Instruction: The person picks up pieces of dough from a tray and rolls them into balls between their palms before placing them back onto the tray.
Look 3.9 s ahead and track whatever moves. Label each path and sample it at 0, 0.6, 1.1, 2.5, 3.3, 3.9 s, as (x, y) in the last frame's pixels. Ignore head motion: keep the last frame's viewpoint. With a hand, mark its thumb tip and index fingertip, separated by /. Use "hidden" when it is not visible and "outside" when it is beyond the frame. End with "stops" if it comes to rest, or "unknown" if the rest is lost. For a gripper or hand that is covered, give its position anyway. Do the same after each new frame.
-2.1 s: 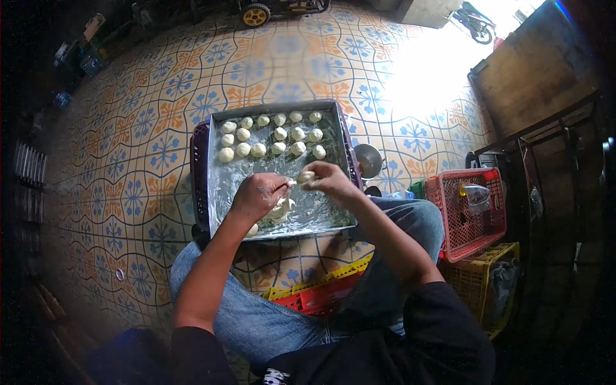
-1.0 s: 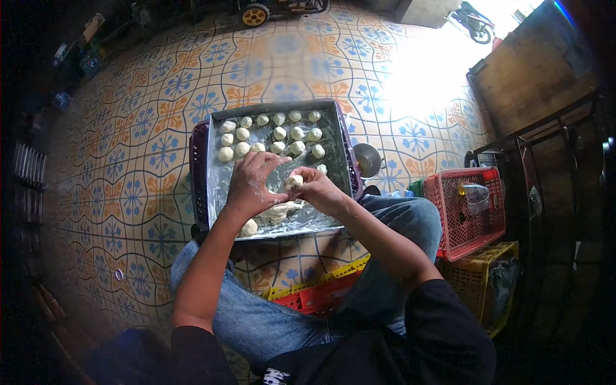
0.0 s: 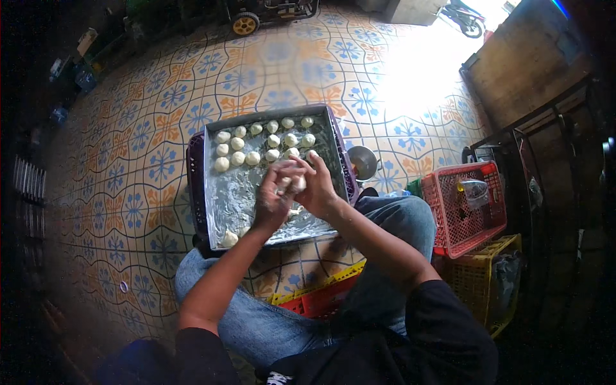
small dough ball: (295, 184) (279, 180) hidden (257, 175) hidden hidden
left hand: (299, 180)/(294, 166) (272, 168)/(293, 149) (231, 168)/(288, 156) (211, 160)/(252, 136) (256, 168)/(305, 163) (228, 175)/(295, 157)
right hand: (312, 154)/(288, 156) (275, 170)/(278, 141) (272, 212)/(258, 179) (286, 190)/(280, 160) (273, 205)/(268, 189) (269, 205)/(264, 176)

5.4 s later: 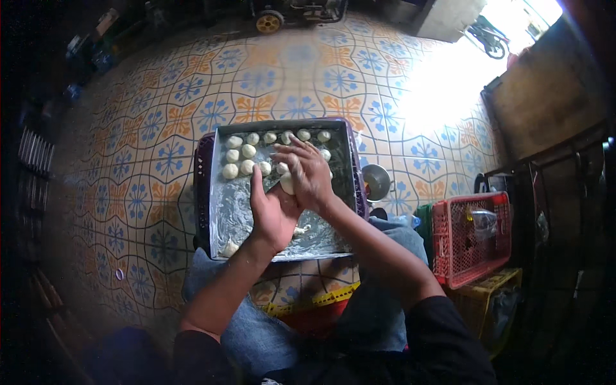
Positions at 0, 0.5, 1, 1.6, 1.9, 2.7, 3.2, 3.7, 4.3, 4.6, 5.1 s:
small dough ball: (288, 183) hidden hidden (310, 160) (297, 176) (286, 181) (280, 184) (314, 193) stops
left hand: (250, 165)/(299, 163) (265, 156)/(301, 162) (227, 161)/(288, 143) (291, 166)/(310, 167) (310, 174)/(293, 140) (270, 174)/(293, 157) (281, 169)/(289, 174) (302, 186)/(303, 180) (314, 224)/(312, 200) (291, 228)/(292, 205) (288, 227)/(289, 209)
right hand: (280, 173)/(270, 158) (280, 172)/(283, 163) (268, 208)/(256, 185) (322, 129)/(290, 142) (317, 142)/(282, 151) (269, 198)/(262, 173) (309, 165)/(304, 131) (352, 133)/(342, 125) (341, 134)/(334, 131) (346, 130)/(343, 128) (303, 198)/(309, 184)

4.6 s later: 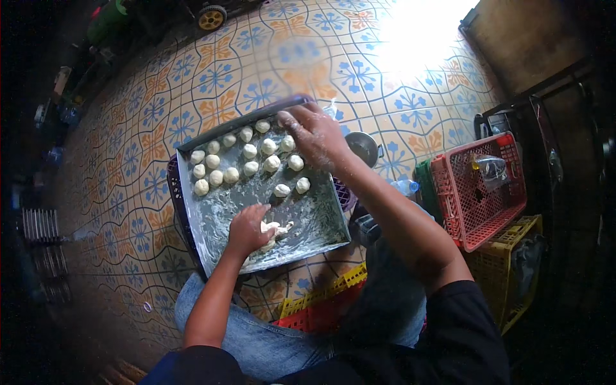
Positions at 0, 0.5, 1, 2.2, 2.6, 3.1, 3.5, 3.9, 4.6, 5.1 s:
ragged lump of dough: (269, 233) (269, 230) (264, 233) (229, 231) (229, 231) (229, 231) (229, 231) (229, 231) (249, 228) (245, 232)
soft piece of dough: hidden hidden (274, 197) (222, 215) (245, 185) (248, 181) (249, 196) (250, 205) (251, 218) (261, 246)
left hand: (274, 231)/(268, 206) (267, 232)/(262, 215) (262, 238)/(254, 227) (205, 190)/(228, 170) (233, 177)/(247, 165) (221, 169)/(247, 148) (231, 168)/(251, 149) (208, 175)/(232, 158) (259, 237)/(252, 216) (249, 230)/(250, 222)
right hand: (283, 118)/(286, 114) (267, 204)/(274, 184) (267, 184)/(274, 178) (210, 218)/(197, 189) (226, 175)/(213, 133) (232, 164)/(222, 148) (223, 232)/(203, 210) (205, 213)/(193, 165) (275, 232)/(267, 216) (263, 248)/(266, 245)

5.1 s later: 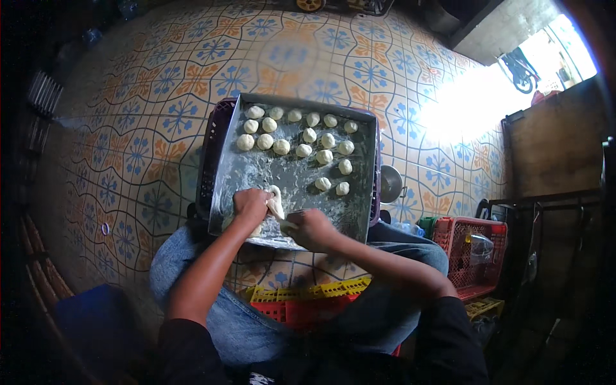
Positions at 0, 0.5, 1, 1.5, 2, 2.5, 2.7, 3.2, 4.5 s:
ragged lump of dough: (272, 204) (274, 217) (279, 233) (279, 233) (276, 234) (320, 232) stops
soft piece of dough: (287, 224) (334, 180) (295, 189) (293, 148) (272, 143) (286, 154) (318, 172) hidden (317, 153)
left hand: (267, 205)/(270, 198) (267, 213)/(281, 178) (288, 160)/(306, 170) (288, 137)/(296, 130) (275, 139)/(273, 124) (285, 130)/(289, 144) (334, 175)/(333, 150) (298, 147)/(321, 138) (278, 140)/(331, 145)
right hand: (289, 227)/(290, 226) (337, 170)/(334, 183) (299, 190)/(295, 174) (303, 168)/(297, 151) (288, 236)/(275, 221) (312, 167)/(298, 160) (332, 147)/(301, 140) (299, 179)/(298, 145) (297, 159)/(295, 136)

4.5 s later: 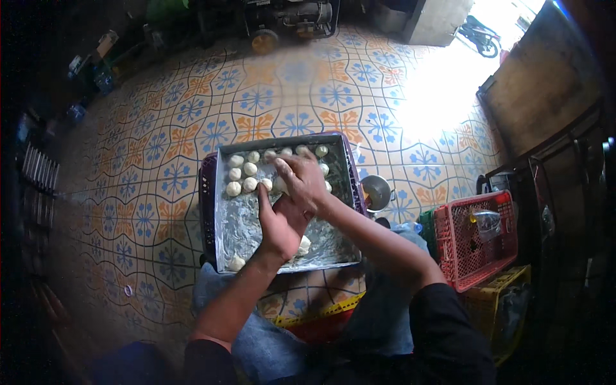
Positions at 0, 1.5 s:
left hand: (246, 181)/(294, 173) (252, 196)/(284, 181)
right hand: (264, 192)/(261, 174) (275, 218)/(262, 189)

